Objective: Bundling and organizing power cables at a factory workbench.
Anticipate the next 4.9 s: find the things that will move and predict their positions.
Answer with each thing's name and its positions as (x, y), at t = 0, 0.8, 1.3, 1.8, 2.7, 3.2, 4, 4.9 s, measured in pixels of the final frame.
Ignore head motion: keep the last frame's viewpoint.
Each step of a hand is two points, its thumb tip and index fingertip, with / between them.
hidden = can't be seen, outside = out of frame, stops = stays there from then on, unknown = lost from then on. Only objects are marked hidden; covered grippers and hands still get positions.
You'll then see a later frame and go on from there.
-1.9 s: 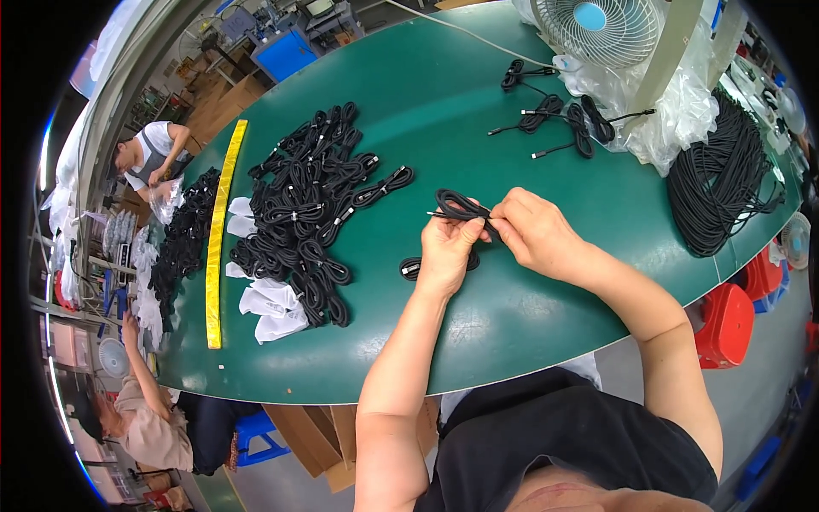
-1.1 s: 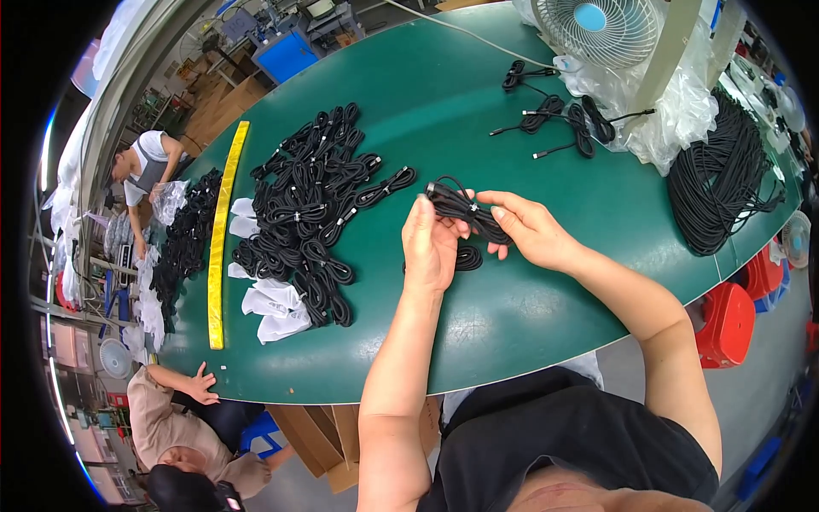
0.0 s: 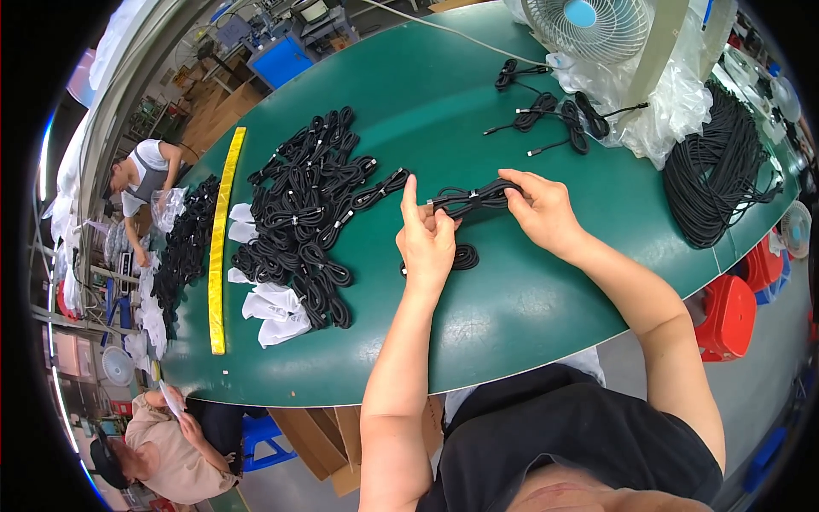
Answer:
coiled black cable: (573, 125) (573, 125) (573, 125) (573, 125) (573, 125) (573, 125) (573, 125) (486, 201)
left hand: (440, 211)/(431, 187) (456, 213)/(448, 195) (458, 214)/(455, 204) (426, 209)/(430, 200) (424, 201)/(434, 192) (439, 203)/(450, 203) (434, 206)/(438, 196) (467, 211)/(482, 197)
right hand: (510, 195)/(503, 173) (513, 182)/(506, 159) (509, 184)/(499, 166) (495, 198)/(483, 186) (495, 197)/(483, 189) (508, 174)/(492, 173) (496, 186)/(482, 195) (510, 218)/(511, 210)

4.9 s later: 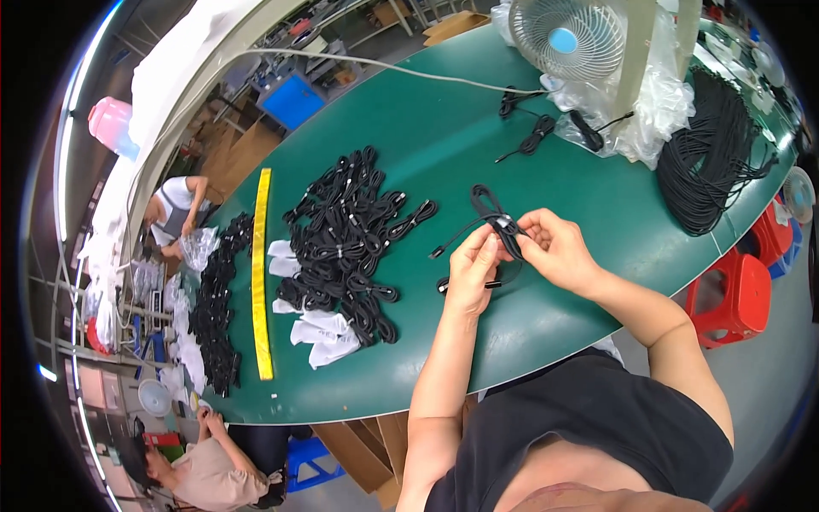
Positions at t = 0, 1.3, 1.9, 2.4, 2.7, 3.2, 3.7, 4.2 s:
coiled black cable: (500, 224) (462, 326) (450, 306) (473, 297) (479, 291) (484, 316) (485, 315) (484, 286)
left hand: (486, 235)/(497, 221) (464, 343)/(476, 305) (463, 319)/(465, 288) (486, 314)/(490, 284) (491, 317)/(489, 297) (484, 332)/(475, 312) (501, 327)/(485, 303) (455, 289)/(475, 281)
right hand: (521, 237)/(522, 229) (506, 311)/(504, 290) (507, 309)/(513, 304) (500, 316)/(500, 304) (514, 296)/(508, 278) (525, 313)/(522, 305) (522, 315)/(522, 307) (508, 283)/(502, 262)

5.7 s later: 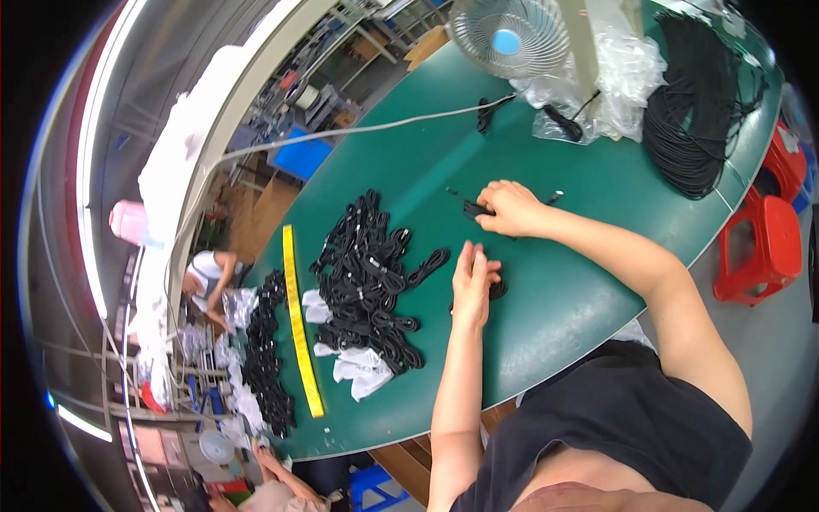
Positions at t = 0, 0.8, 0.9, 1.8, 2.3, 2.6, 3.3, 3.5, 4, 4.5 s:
coiled black cable: (489, 210) (460, 261) (457, 259) (468, 253) (467, 255) (491, 259) (487, 269) (486, 255) stops
left hand: (482, 253)/(483, 243) (453, 260)/(454, 240) (452, 260)/(447, 242) (469, 257)/(469, 243) (471, 260)/(464, 246) (493, 271)/(482, 255) (496, 273)/(486, 259) (473, 261)/(473, 255) (454, 255)/(471, 266) (469, 261)/(471, 262)
right hand: (481, 221)/(487, 209) (486, 269)/(490, 263) (490, 266)/(493, 259) (488, 260)/(492, 254) (487, 244)/(485, 231) (502, 243)/(507, 235) (498, 262)/(498, 255) (489, 212)/(496, 223) (489, 240)/(479, 229) (503, 242)/(491, 232)

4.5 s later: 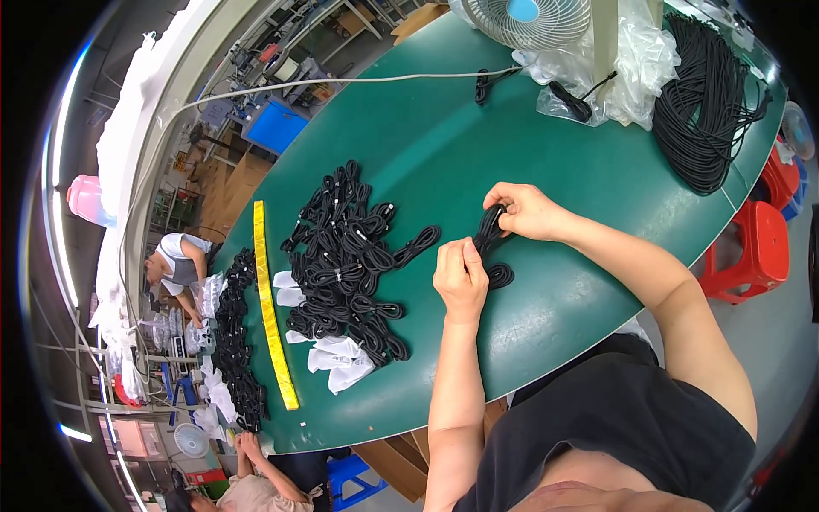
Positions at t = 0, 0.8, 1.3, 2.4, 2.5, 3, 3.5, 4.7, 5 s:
coiled black cable: (488, 233) (397, 231) hidden hidden hidden hidden hidden hidden hidden
coiled black cable: (482, 87) (482, 87) (475, 140) (479, 227) (483, 230) (475, 230) (486, 244) (484, 235) (480, 235)
left hand: (467, 240)/(469, 241) (375, 259)/(393, 238) (425, 237)/(448, 229) (484, 233)/(478, 224) (484, 236)/(478, 227) (479, 234)/(475, 227) (476, 234)/(488, 232) (504, 229)/(498, 203) (498, 221)/(493, 214)
right hand: (503, 221)/(489, 209) (461, 146)/(464, 135) (474, 152)/(478, 149) (512, 241)/(516, 236) (509, 243)/(513, 238) (514, 243)/(520, 236) (520, 234)/(491, 217) (511, 224)/(499, 209) (523, 215)/(522, 212)

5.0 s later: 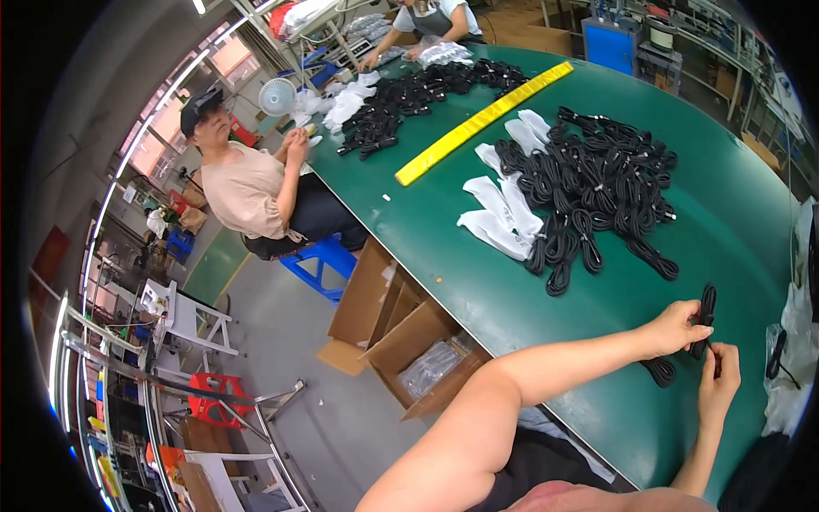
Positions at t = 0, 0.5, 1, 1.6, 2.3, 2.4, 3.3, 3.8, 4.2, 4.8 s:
coiled black cable: (703, 323) (709, 325) (719, 311) (727, 339) (712, 379) (706, 385) (687, 339) (673, 311) stops
coiled black cable: (776, 355) (776, 355) (776, 355) (776, 355) (776, 355) (776, 355) (748, 340) (696, 314) stops
clear plastic bag: (781, 352) (781, 352) (781, 352) (781, 352) (781, 352) (781, 352) (771, 360) (733, 321) stops
left hand: (707, 332)/(708, 324) (707, 335)/(709, 326) (697, 312)/(703, 319) (701, 325)/(708, 334) (692, 379)/(689, 384) (682, 390)/(680, 391) (678, 261)/(692, 259) (690, 313)/(691, 321) (695, 342)/(693, 330) (692, 325)/(695, 325)
right hand: (714, 352)/(715, 349) (713, 356)/(714, 353) (692, 346)/(701, 335) (690, 358)/(725, 329) (723, 337)/(722, 317) (714, 342)/(715, 320) (735, 340)/(745, 349) (689, 351)/(697, 340) (695, 355)/(696, 361) (688, 352)/(692, 359)

